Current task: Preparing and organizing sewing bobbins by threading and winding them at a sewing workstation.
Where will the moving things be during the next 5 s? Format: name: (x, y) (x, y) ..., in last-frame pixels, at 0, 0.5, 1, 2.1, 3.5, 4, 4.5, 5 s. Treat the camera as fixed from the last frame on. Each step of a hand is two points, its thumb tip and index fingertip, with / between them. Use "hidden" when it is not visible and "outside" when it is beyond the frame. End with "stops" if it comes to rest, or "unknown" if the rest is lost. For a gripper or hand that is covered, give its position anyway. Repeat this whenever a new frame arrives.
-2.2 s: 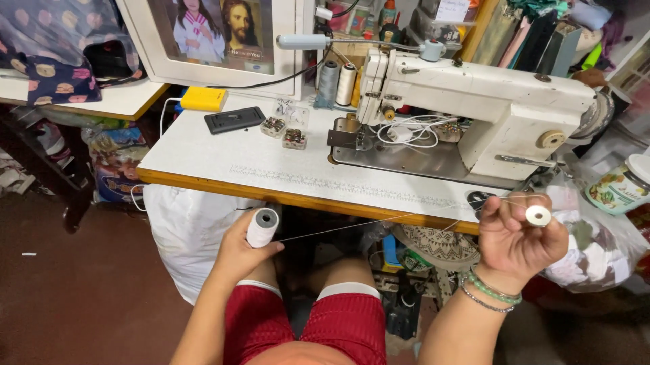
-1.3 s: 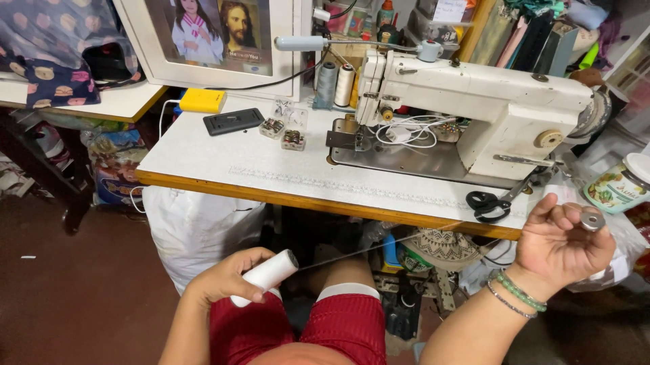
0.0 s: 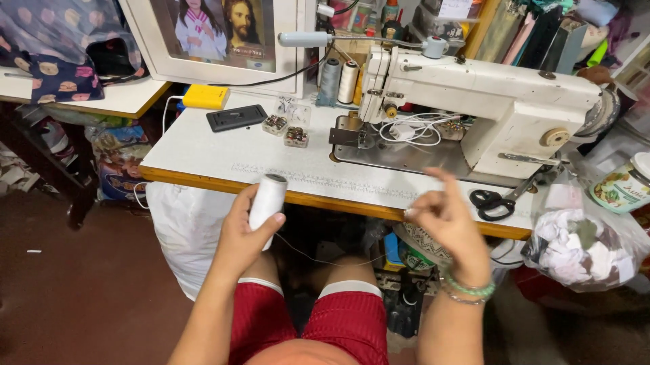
white thread spool: (266, 208) (288, 198) (276, 196) (303, 148) stops
small metal bobbin: hidden (305, 261) (327, 257) (372, 227) (579, 214) (383, 218) (332, 245) (322, 246)
left hand: (283, 216)/(262, 185) (306, 216)/(282, 176) (295, 209)/(271, 182) (311, 166)/(290, 142) (240, 251)/(232, 243) (267, 269)/(274, 248) (328, 257)/(335, 249) (315, 273)/(324, 268)
right hand: (415, 214)/(423, 169) (304, 260)/(293, 251) (330, 254)/(319, 252) (376, 226)/(371, 218) (585, 220)/(587, 206) (386, 222)/(386, 206) (335, 247)/(333, 241) (325, 248)/(324, 242)

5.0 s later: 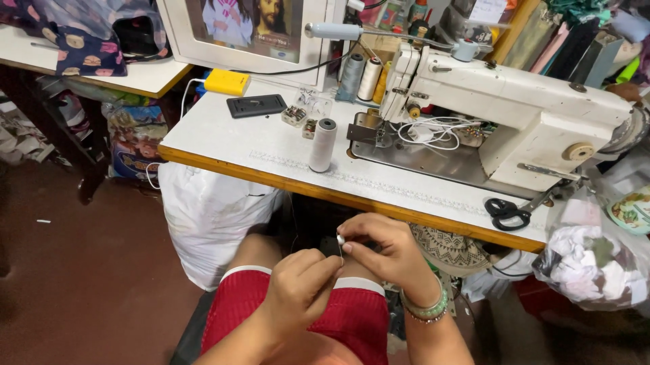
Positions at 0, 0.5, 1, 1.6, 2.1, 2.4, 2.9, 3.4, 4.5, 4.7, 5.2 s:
small metal bobbin: (340, 241) (344, 264) (349, 258) (344, 285) (344, 312) (343, 265) (357, 257) (373, 221) (414, 222) (404, 235) (430, 251)
left hand: (331, 268)/(340, 264) (331, 262)/(330, 269) (334, 275)/(333, 276) (330, 273)/(336, 275) (329, 272)/(329, 272) (333, 284)/(339, 288) (336, 279)/(342, 275) (326, 305)/(334, 278) (267, 265)/(266, 245) (323, 279)/(326, 238) (347, 291)/(337, 299)
right hand: (344, 244)/(342, 237) (346, 268)/(347, 261) (350, 263)/(351, 255) (347, 286)/(349, 284) (348, 318)/(347, 309) (342, 270)/(350, 271) (362, 264)/(363, 252) (383, 222)/(386, 213) (428, 226)/(425, 214) (418, 238)/(414, 226) (443, 257)/(439, 241)

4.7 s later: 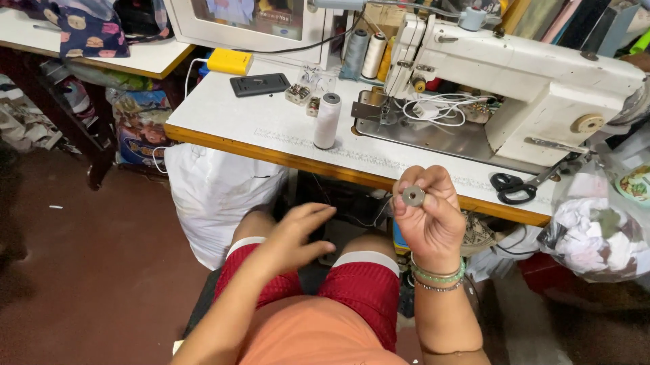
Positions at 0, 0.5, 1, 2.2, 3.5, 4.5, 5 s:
small metal bobbin: (412, 197) (438, 210) (360, 211) (407, 199) (358, 230) (373, 240) (377, 241)
left hand: (331, 247)/(334, 208) (354, 261)/(345, 269) (337, 243)/(344, 200) (351, 249)/(356, 253) (355, 249)/(358, 251) (352, 252)/(355, 258) (356, 258)/(357, 261)
right hand: (426, 199)/(422, 187) (451, 214)/(447, 199) (364, 215)/(368, 205) (409, 197)/(413, 193) (359, 234)/(361, 235) (374, 245)/(375, 237) (378, 241)/(381, 237)

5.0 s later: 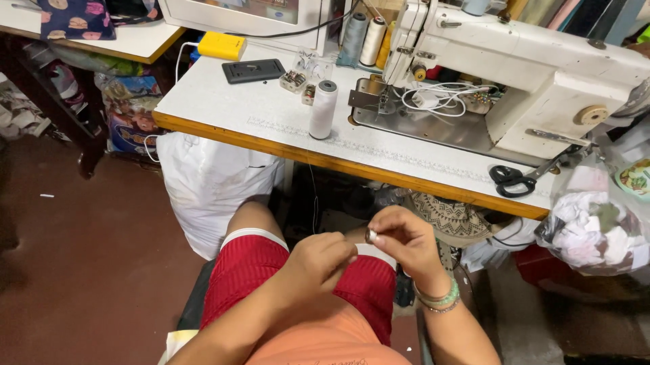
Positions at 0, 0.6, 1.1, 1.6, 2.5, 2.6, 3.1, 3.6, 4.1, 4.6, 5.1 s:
small metal bobbin: (372, 236) (360, 230) (373, 239) (373, 259) (355, 273) (353, 267) (356, 228) (354, 237) (354, 234) (352, 247) (350, 261)
right hand: (373, 237)/(376, 232) (361, 233)/(363, 231) (372, 241)/(374, 234) (375, 261)/(373, 253) (354, 278)/(353, 269) (351, 273)/(352, 264) (356, 230)/(359, 224) (355, 241)/(357, 236) (355, 239)/(354, 232) (348, 249)/(348, 251) (349, 263)/(349, 259)

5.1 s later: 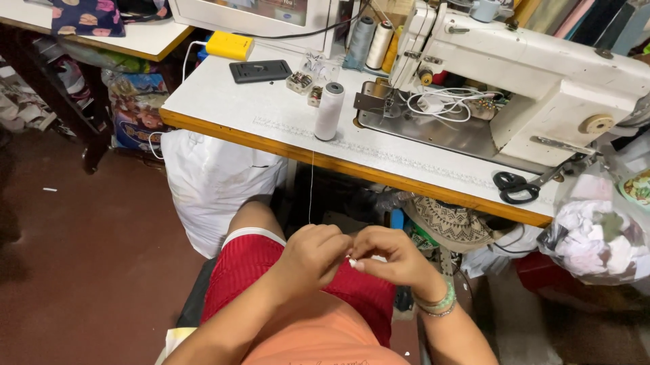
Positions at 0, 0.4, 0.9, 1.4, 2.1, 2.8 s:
small metal bobbin: (352, 263) (354, 241) (363, 238) (377, 256) (398, 285) (404, 285)
right hand: (351, 264)/(352, 260) (354, 244)/(355, 240) (364, 242)/(365, 235) (348, 253)/(346, 253) (406, 285)/(398, 275) (413, 283)/(404, 274)

